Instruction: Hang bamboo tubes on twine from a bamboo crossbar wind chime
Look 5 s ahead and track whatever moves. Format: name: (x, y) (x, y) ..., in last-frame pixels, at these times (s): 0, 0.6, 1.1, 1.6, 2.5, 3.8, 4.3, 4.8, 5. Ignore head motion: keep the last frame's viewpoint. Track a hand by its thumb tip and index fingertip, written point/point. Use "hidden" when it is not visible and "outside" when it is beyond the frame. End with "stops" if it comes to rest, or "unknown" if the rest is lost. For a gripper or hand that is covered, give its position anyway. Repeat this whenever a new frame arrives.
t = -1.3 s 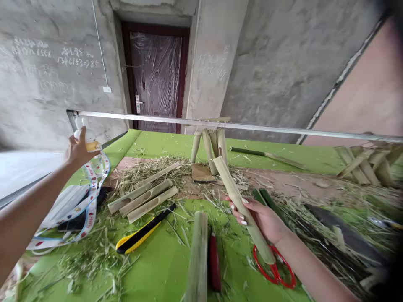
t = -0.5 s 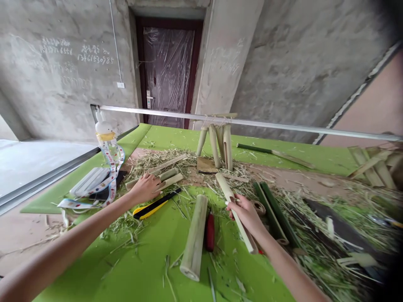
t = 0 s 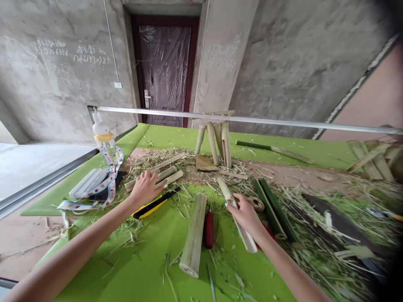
loose carved bamboo tube: (236, 213) (227, 215) (230, 215) (230, 213) (231, 214) hidden hidden hidden hidden
bamboo crossbar with twine: (164, 164) (164, 164) (164, 164) (165, 157) (165, 98) (170, 85) (189, 69) stops
bamboo chime tube: (131, 185) (131, 185) (131, 185) (131, 185) (147, 149) (131, 164) (154, 163) (164, 165) (165, 164)
bamboo chime tube: (164, 175) (164, 175) (164, 175) (164, 175) (155, 170) (171, 182) (183, 175) (180, 172) (184, 176)
bamboo chime tube: (167, 181) (167, 181) (167, 181) (167, 181) (165, 192) (181, 164) (191, 167) (191, 170) (195, 167)
left hand: (163, 185)/(157, 179) (200, 235)/(191, 206) (185, 192)/(183, 182) (170, 157)/(168, 155) (163, 104)/(161, 100) (167, 93)/(172, 79) (184, 84)/(187, 70) stops
right hand: (228, 204)/(231, 195) (225, 208)/(223, 201) (230, 208)/(227, 204) (230, 207)/(228, 208) (223, 199)/(226, 194) (176, 156)/(177, 148) (183, 159)/(182, 148) (180, 158)/(182, 150) (184, 156)/(186, 149)

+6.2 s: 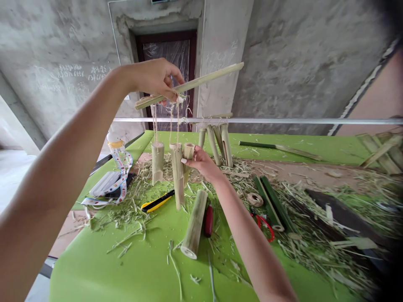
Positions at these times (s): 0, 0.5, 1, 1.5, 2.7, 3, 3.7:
bamboo crossbar with twine: (187, 86) (187, 88) (188, 90) (194, 93) (196, 130) (190, 104) hidden
bamboo chime tube: (157, 163) (163, 166) (166, 164) (170, 174) (171, 177) (162, 166) hidden
bamboo chime tube: (178, 176) (179, 176) (176, 175) (181, 179) (190, 172) (195, 170) (200, 169)
bamboo chime tube: (188, 164) (188, 168) (193, 174) (194, 181) (198, 174) (204, 172) (211, 171)
left hand: (178, 103)/(183, 90) (183, 103)/(185, 97) (184, 106)/(185, 99) (190, 111)/(192, 102) (185, 145)/(194, 137) (187, 118)/(198, 110) unknown
right hand: (182, 162)/(181, 149) (180, 159)/(182, 152) (184, 159)/(188, 155) (181, 163)/(185, 160) (189, 155)/(191, 150) (193, 154)/(194, 149) (199, 155)/(199, 150)

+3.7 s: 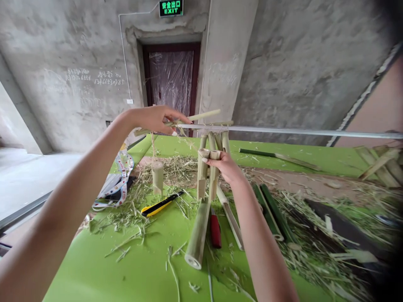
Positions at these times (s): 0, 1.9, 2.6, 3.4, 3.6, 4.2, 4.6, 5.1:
bamboo crossbar with twine: hidden (218, 72) (214, 87) (202, 105) (206, 109) (196, 151) (194, 150) (203, 157)
bamboo chime tube: hidden (184, 167) (187, 173) (170, 178) (164, 182) (147, 211) (162, 203) (170, 206)
bamboo chime tube: (202, 174) (202, 171) (202, 182) (184, 186) (183, 189) (195, 206) (192, 206) (180, 215)
bamboo chime tube: (213, 176) (212, 180) (223, 244) (239, 236) stops
right hand: (201, 161)/(201, 156) (205, 165)/(208, 159) (217, 201)/(217, 194) (234, 192)/(235, 190) (198, 173)/(200, 157) (199, 165)/(196, 165) (182, 171)/(186, 166) (200, 167)/(192, 170)

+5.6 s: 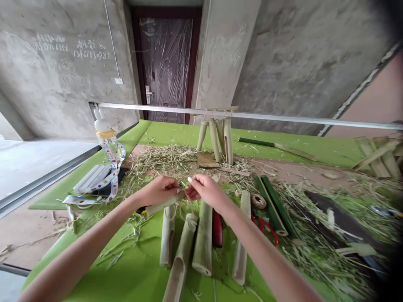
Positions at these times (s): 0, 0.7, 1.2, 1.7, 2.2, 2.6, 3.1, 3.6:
bamboo crossbar with twine: (174, 198) (179, 211) stops
left hand: (181, 191)/(179, 195) (182, 204)/(185, 206) (181, 205)/(186, 204) (182, 210)/(186, 208) (184, 209)/(188, 210) (183, 209)/(188, 209) (181, 209)/(185, 212) (178, 212)/(182, 216)
right hand: (187, 180)/(189, 188) (192, 192)/(190, 200) (191, 204)/(190, 199) (190, 206)/(188, 209) (191, 208)/(195, 215) (193, 211)/(190, 216) (192, 212)/(187, 216) (189, 210)/(185, 214)

